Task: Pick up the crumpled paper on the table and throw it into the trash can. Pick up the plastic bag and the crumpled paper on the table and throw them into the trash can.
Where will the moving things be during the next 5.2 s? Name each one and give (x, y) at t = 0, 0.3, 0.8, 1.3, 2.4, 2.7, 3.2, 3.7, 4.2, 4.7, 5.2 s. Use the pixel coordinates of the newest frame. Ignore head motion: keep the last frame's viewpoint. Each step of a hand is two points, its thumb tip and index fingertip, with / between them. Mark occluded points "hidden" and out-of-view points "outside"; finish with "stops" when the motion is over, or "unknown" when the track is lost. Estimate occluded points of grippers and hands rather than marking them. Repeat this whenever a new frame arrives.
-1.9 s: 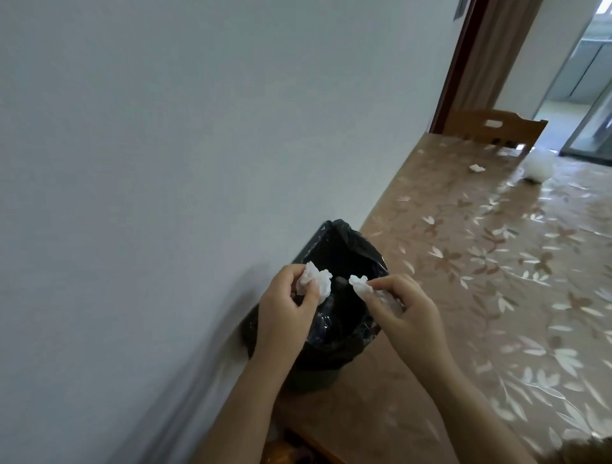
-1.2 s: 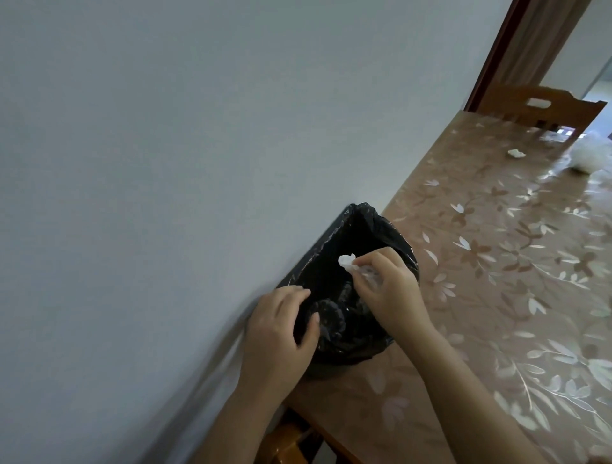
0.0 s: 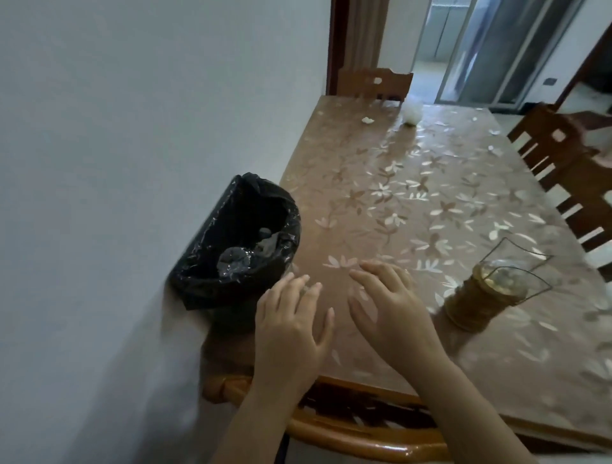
left hand: (328, 307)/(317, 286) (482, 333)/(462, 304) outside outside outside outside outside outside outside/(609, 66) (550, 53)/(544, 51) (504, 37)/(497, 36)
right hand: (351, 299)/(353, 272) (500, 337)/(509, 309) outside outside outside outside outside outside outside (556, 51)/(554, 46) (505, 37)/(502, 33)

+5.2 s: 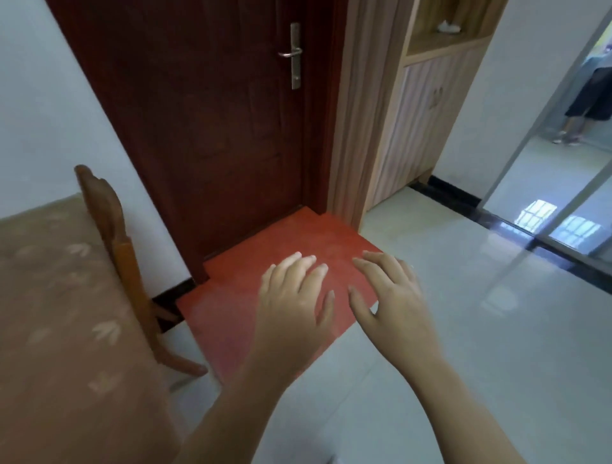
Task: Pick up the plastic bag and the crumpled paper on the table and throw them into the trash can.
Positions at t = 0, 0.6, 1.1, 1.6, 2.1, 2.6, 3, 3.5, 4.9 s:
left hand: (326, 288)/(319, 268) (223, 181)/(214, 179) (166, 159)/(154, 161) (110, 172)/(92, 170) outside outside outside outside outside
right hand: (352, 288)/(354, 263) (242, 185)/(239, 169) (181, 160)/(172, 147) (117, 151)/(103, 145) outside outside outside outside outside

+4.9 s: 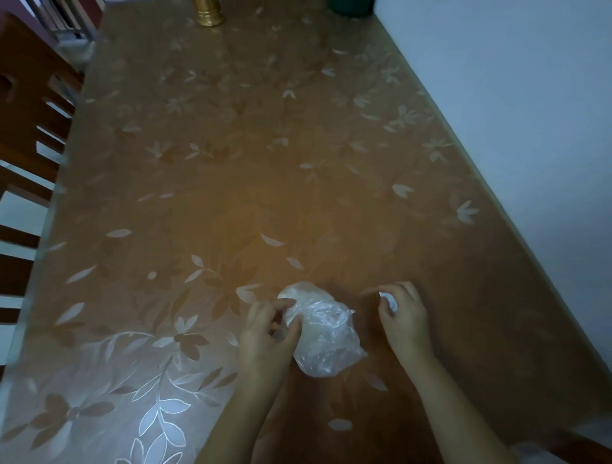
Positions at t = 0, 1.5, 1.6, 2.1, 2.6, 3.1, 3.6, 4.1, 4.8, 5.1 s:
translucent plastic bag: (322, 330) outside outside hidden hidden outside outside outside outside outside
small crumpled white paper: (389, 301) outside outside hidden hidden outside outside outside outside outside
left hand: (301, 318)/(299, 303) outside outside unknown
right hand: (385, 301)/(373, 292) outside outside unknown

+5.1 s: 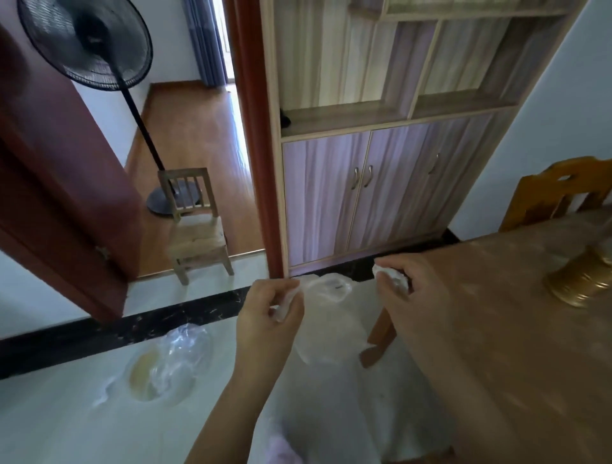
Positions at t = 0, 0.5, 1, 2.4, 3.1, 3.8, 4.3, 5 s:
translucent plastic bag: (330, 320) (322, 180) (391, 121) (586, 104) outside outside outside outside
small crumpled white paper: (392, 278) (374, 166) (434, 120) outside outside outside outside outside
left hand: (299, 296)/(302, 284) (311, 172)/(313, 155) (384, 117)/(388, 105) (588, 101)/(593, 95) outside outside outside outside
right hand: (381, 274)/(376, 266) (366, 165)/(361, 155) (429, 119)/(429, 111) outside outside outside outside outside

